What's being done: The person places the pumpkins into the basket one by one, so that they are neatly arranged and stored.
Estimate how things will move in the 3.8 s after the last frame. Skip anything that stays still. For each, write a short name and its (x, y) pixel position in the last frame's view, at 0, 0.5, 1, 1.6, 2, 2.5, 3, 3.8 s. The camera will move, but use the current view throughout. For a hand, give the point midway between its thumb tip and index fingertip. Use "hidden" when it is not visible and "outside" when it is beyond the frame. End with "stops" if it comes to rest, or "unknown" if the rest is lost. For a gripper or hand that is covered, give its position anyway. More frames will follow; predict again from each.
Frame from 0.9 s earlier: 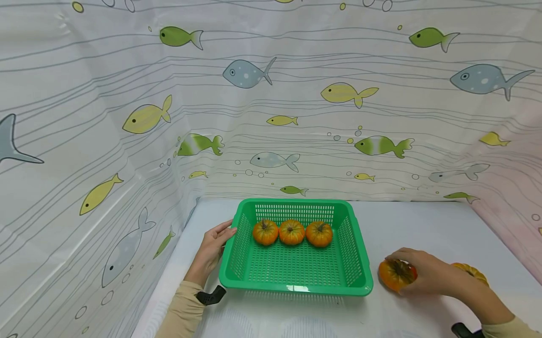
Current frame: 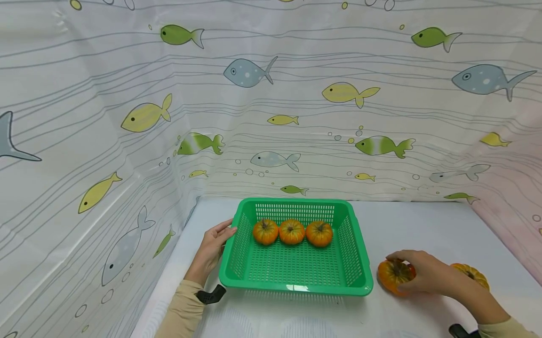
small orange pumpkin: (395, 276) (394, 274) (395, 265) (394, 250) (390, 241) (377, 235) (363, 235) (340, 240)
right hand: (389, 278) (386, 275) (385, 265) (385, 251) (382, 242) (368, 237) (355, 238) (331, 243)

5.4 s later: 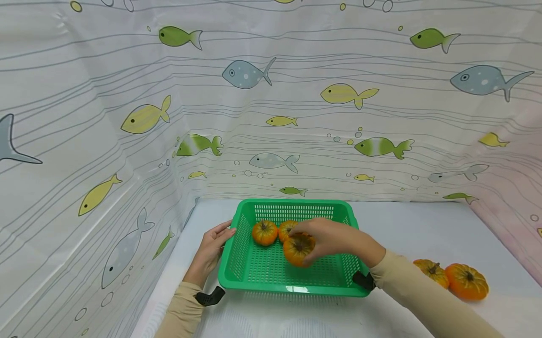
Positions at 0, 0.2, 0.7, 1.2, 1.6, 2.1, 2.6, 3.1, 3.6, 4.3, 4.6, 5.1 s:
small orange pumpkin: (300, 249) (293, 251) (281, 256) (273, 260) stops
right hand: (291, 253) (285, 255) (272, 258) (265, 262) (264, 262) (264, 263) (263, 262) (265, 254) (278, 245) (309, 233) (325, 236) (347, 241)

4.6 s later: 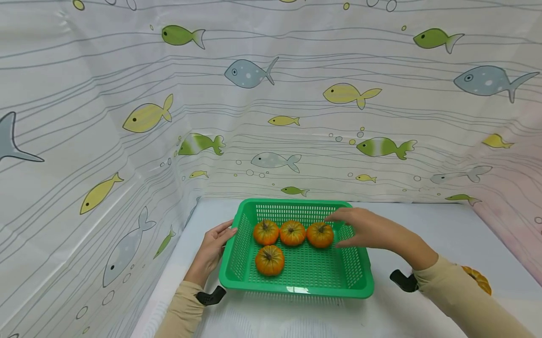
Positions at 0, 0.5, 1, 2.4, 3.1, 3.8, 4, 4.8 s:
small orange pumpkin: (431, 278) (431, 278) (431, 278) (431, 278) (430, 277) (425, 273) (422, 269) (408, 258)
right hand: (327, 237) (349, 242) (374, 250) (410, 269) (420, 276) (414, 272) (410, 269) (396, 260)

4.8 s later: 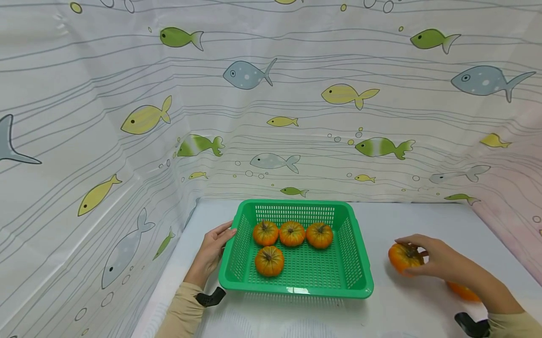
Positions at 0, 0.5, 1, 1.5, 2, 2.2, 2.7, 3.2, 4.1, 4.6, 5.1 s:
small orange pumpkin: (406, 258) (395, 252) (384, 244) (379, 238) (369, 233) (363, 232) (346, 235) (332, 241) (310, 244) (302, 250) (295, 256)
right hand: (395, 260) (384, 253) (374, 245) (369, 239) (358, 234) (352, 234) (335, 238) (321, 243) (301, 248) (293, 255) (287, 260)

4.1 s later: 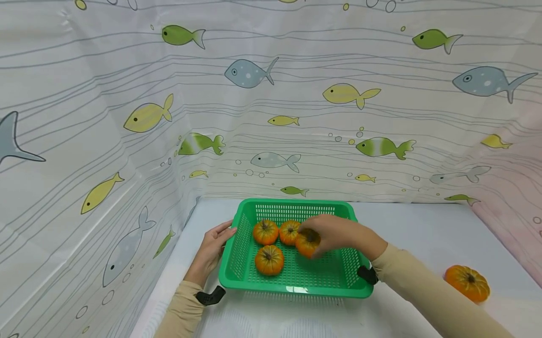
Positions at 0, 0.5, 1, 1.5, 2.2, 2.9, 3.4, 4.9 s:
small orange pumpkin: (310, 243) (302, 249) (296, 255) stops
right hand: (301, 247) (293, 254) (288, 259) (285, 261) (286, 256) (296, 241) (310, 237) (387, 244)

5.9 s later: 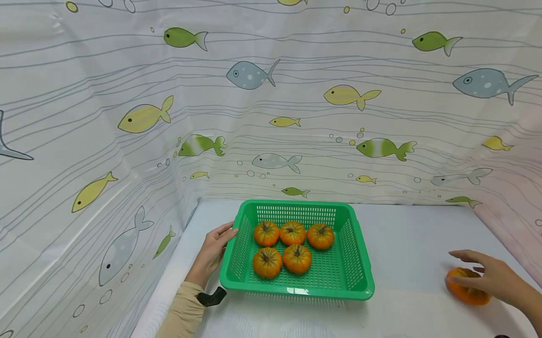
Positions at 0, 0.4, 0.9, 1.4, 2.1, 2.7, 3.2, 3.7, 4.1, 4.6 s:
small orange pumpkin: (468, 286) (468, 286) (469, 286) (461, 282) (441, 269) (418, 251) (402, 244) (384, 242) (373, 238) (357, 237)
right hand: (446, 266) (453, 273) (456, 276) (449, 272) (428, 265) (405, 251) (390, 244) (372, 242) (361, 239) (345, 240)

